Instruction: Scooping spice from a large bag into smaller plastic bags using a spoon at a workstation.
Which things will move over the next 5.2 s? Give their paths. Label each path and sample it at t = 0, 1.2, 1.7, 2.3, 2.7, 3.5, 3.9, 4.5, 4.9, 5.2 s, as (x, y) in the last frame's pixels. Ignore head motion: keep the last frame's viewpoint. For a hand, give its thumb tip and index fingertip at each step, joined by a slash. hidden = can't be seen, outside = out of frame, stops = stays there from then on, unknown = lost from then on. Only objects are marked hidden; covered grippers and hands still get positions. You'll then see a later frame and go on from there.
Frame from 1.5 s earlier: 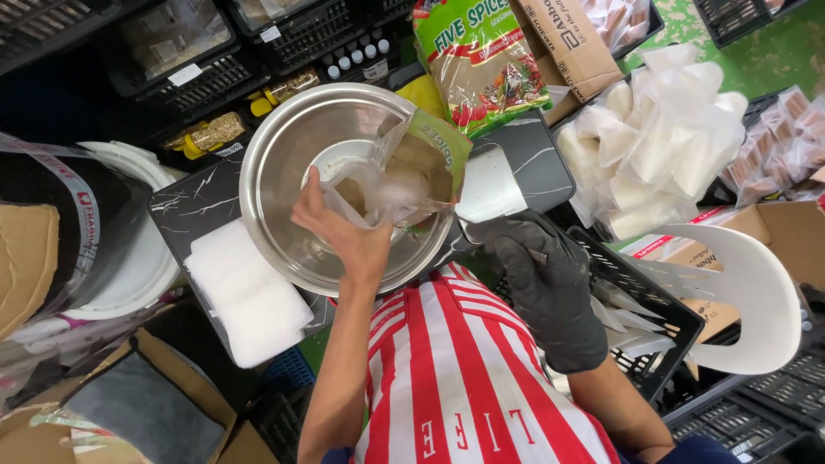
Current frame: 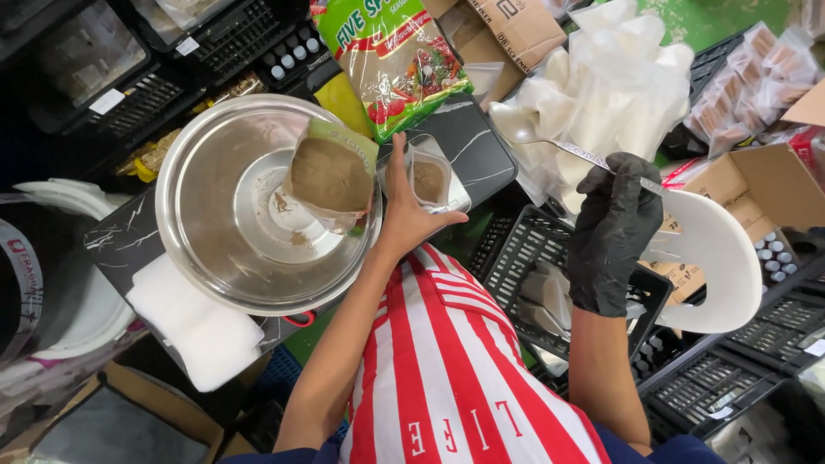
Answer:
metal spoon: (570, 148) (530, 154) (403, 177) (329, 231) (304, 229) stops
small clear plastic pouch: (429, 180) (431, 184) (360, 296) (148, 347) (162, 309) (87, 377) (132, 342) (97, 346) (103, 368) (315, 380)
left hand: (466, 220)/(396, 135) (455, 202)/(411, 143) (389, 329)/(340, 217) (178, 399)/(120, 237) (210, 338)/(93, 219) outside/(58, 351) (97, 324)/(101, 332) (71, 337)/(78, 342) (69, 398)/(87, 349) (234, 357)/(196, 346)
right hand: (630, 160)/(616, 159) (596, 170)/(580, 161) (450, 168)/(449, 163) (348, 235)/(339, 197) (192, 342)/(142, 304) (143, 330)/(136, 334) (132, 300)/(130, 294) (63, 312)/(134, 293) (134, 335)/(166, 332) (329, 395)/(328, 384)

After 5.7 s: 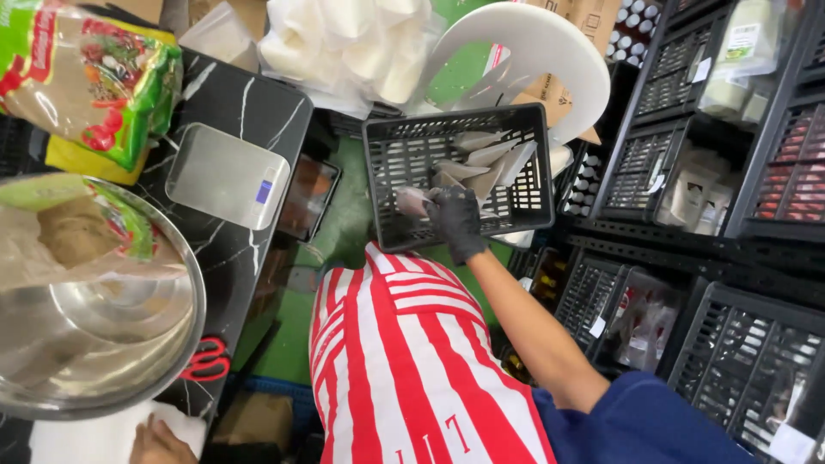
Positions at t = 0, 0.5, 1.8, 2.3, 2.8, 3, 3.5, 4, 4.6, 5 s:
small clear plastic pouch: (110, 436) (123, 434) outside outside outside outside outside outside outside outside
left hand: (155, 419)/(151, 413) outside (90, 441)/outside (4, 408)/(21, 436) outside (7, 354)/outside outside outside outside/(74, 353) outside/(14, 362)
right hand: (426, 202)/(426, 198) (395, 197)/(396, 193) (38, 458)/(65, 434) (56, 370)/(72, 362) outside outside (24, 265)/(46, 271) (33, 277)/(50, 282) outside/(21, 430) (28, 78)/(32, 65)

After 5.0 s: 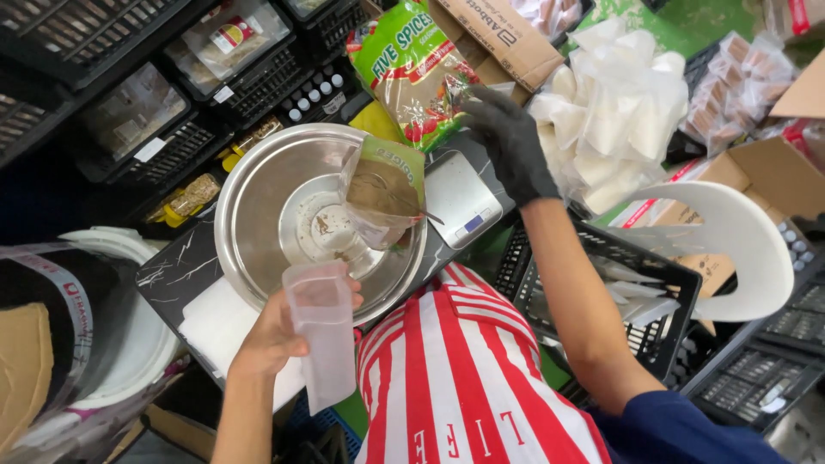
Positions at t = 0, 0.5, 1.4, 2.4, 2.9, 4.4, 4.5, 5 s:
metal spoon: (405, 204) (405, 204) (389, 192) (399, 182) (401, 189) (445, 155) (452, 152) (367, 228)
small clear plastic pouch: (324, 333) (319, 354) (344, 264) (368, 255) (367, 254) (337, 221) (338, 218) (348, 217)
left hand: (310, 359)/(346, 270) (284, 367)/(318, 287) (294, 237)/(312, 220) (325, 226)/(338, 223) (323, 223)/(338, 219) (358, 244)/(309, 187) (354, 244)/(311, 184) (373, 249)/(332, 177)
right hand: (471, 106)/(468, 96) (437, 100)/(441, 108) (396, 215)/(390, 180) (389, 171)/(384, 168) (411, 176)/(411, 182) (481, 130)/(466, 138) (489, 123)/(471, 132) (374, 241)/(366, 233)

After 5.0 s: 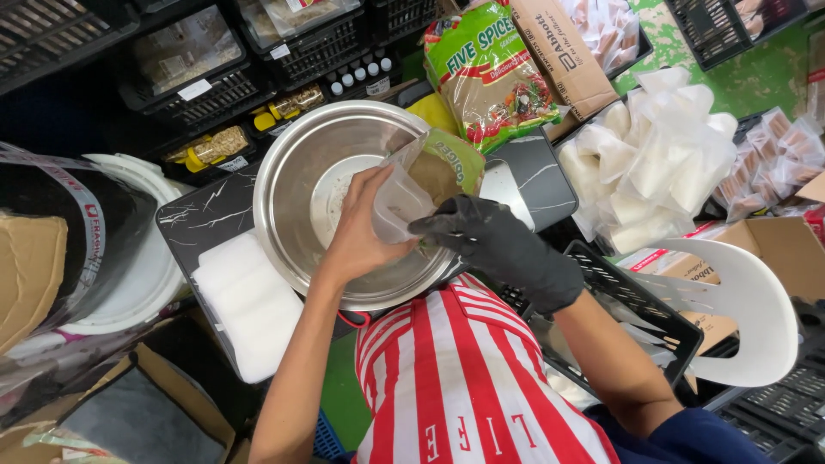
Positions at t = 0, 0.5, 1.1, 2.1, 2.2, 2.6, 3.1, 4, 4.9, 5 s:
metal spoon: (432, 226) (483, 175) (474, 179) (427, 244) (430, 243) (473, 202) (476, 193) (493, 200) (465, 185) (447, 192)
small clear plastic pouch: (400, 209) (390, 216) (393, 216) (402, 218) (401, 217) (395, 222) stops
left hand: (418, 245)/(392, 166) (414, 249)/(378, 180) (411, 243)/(379, 184) (415, 259)/(394, 181) (417, 253)/(394, 177) (418, 253)/(386, 189) (413, 247)/(380, 191) (405, 256)/(385, 185) (418, 252)/(384, 190) (418, 252)/(384, 190)
right hand: (437, 240)/(428, 231) (492, 171)/(489, 171) (506, 168)/(497, 169) (430, 255)/(426, 244) (441, 257)/(436, 246) (494, 212)/(492, 214) (514, 189)/(497, 182) (540, 178)/(526, 183) (465, 191)/(460, 186) (452, 195)/(448, 184)

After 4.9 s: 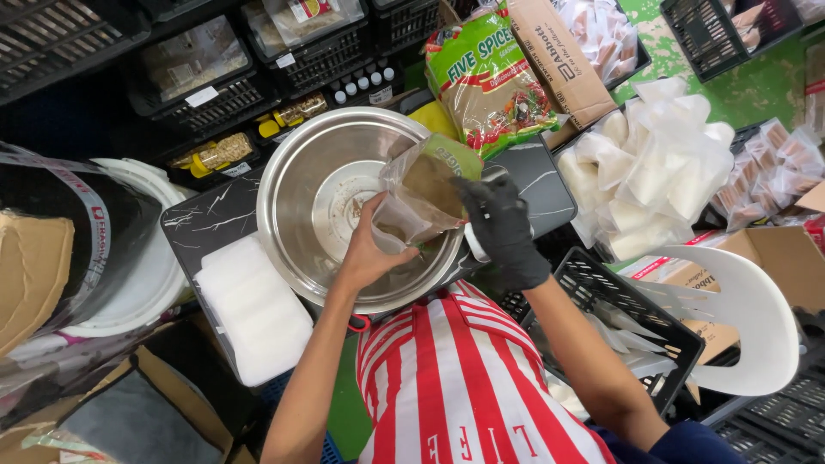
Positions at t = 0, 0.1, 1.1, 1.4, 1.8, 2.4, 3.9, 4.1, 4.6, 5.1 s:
metal spoon: (464, 187) (447, 194) (504, 184) (495, 199) (436, 231) (452, 214) (430, 233) (434, 232) (443, 194) (476, 191)
left hand: (418, 253)/(385, 192) (418, 253)/(385, 192) (410, 248)/(376, 186) (400, 259)/(383, 184) (413, 254)/(388, 185) (418, 254)/(382, 194) (403, 264)/(384, 190) (405, 251)/(379, 183) (418, 256)/(388, 193) (414, 248)/(382, 193)
right hand: (465, 193)/(460, 188) (452, 197)/(448, 186) (548, 171)/(531, 171) (528, 175)/(519, 177) (456, 252)/(441, 239) (477, 204)/(468, 203) (455, 225)/(453, 224) (454, 252)/(446, 245) (453, 204)/(448, 196) (516, 184)/(496, 180)

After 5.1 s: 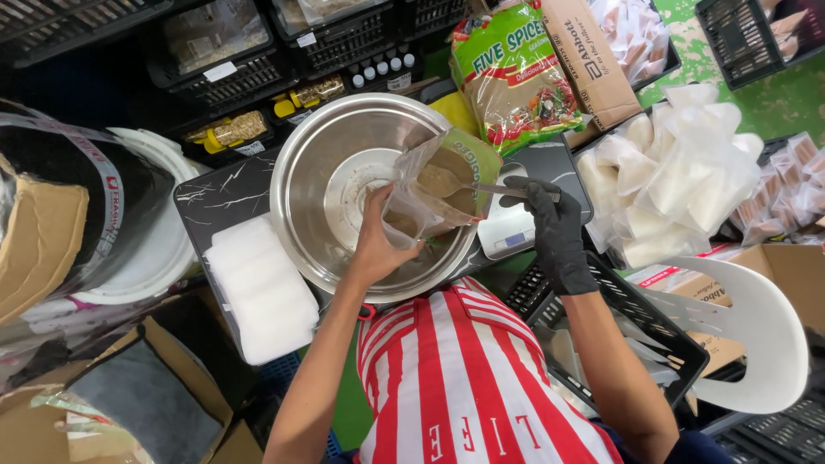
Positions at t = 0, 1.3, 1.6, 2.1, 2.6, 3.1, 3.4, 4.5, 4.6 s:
metal spoon: (490, 188) (480, 215) (492, 206) (525, 180) (473, 170) (493, 181) (510, 185) (496, 198) (493, 187)
small clear plastic pouch: (405, 218) (397, 212) (393, 209) (386, 208) (387, 217) (384, 213) (390, 210) stops
left hand: (422, 241)/(394, 184) (408, 239)/(385, 172) (410, 234)/(376, 171) (403, 228)/(365, 171) (407, 235)/(368, 184) (405, 233)/(367, 180) (411, 233)/(375, 172) (413, 236)/(373, 178) (413, 236)/(373, 179)
right hand: (532, 184)/(512, 178) (509, 240)/(513, 233) (507, 240)/(503, 223) (569, 196)/(547, 190) (479, 154)/(476, 158) (530, 174)/(514, 169) (560, 183)/(540, 174) (531, 185)/(520, 190) (518, 173)/(512, 181)

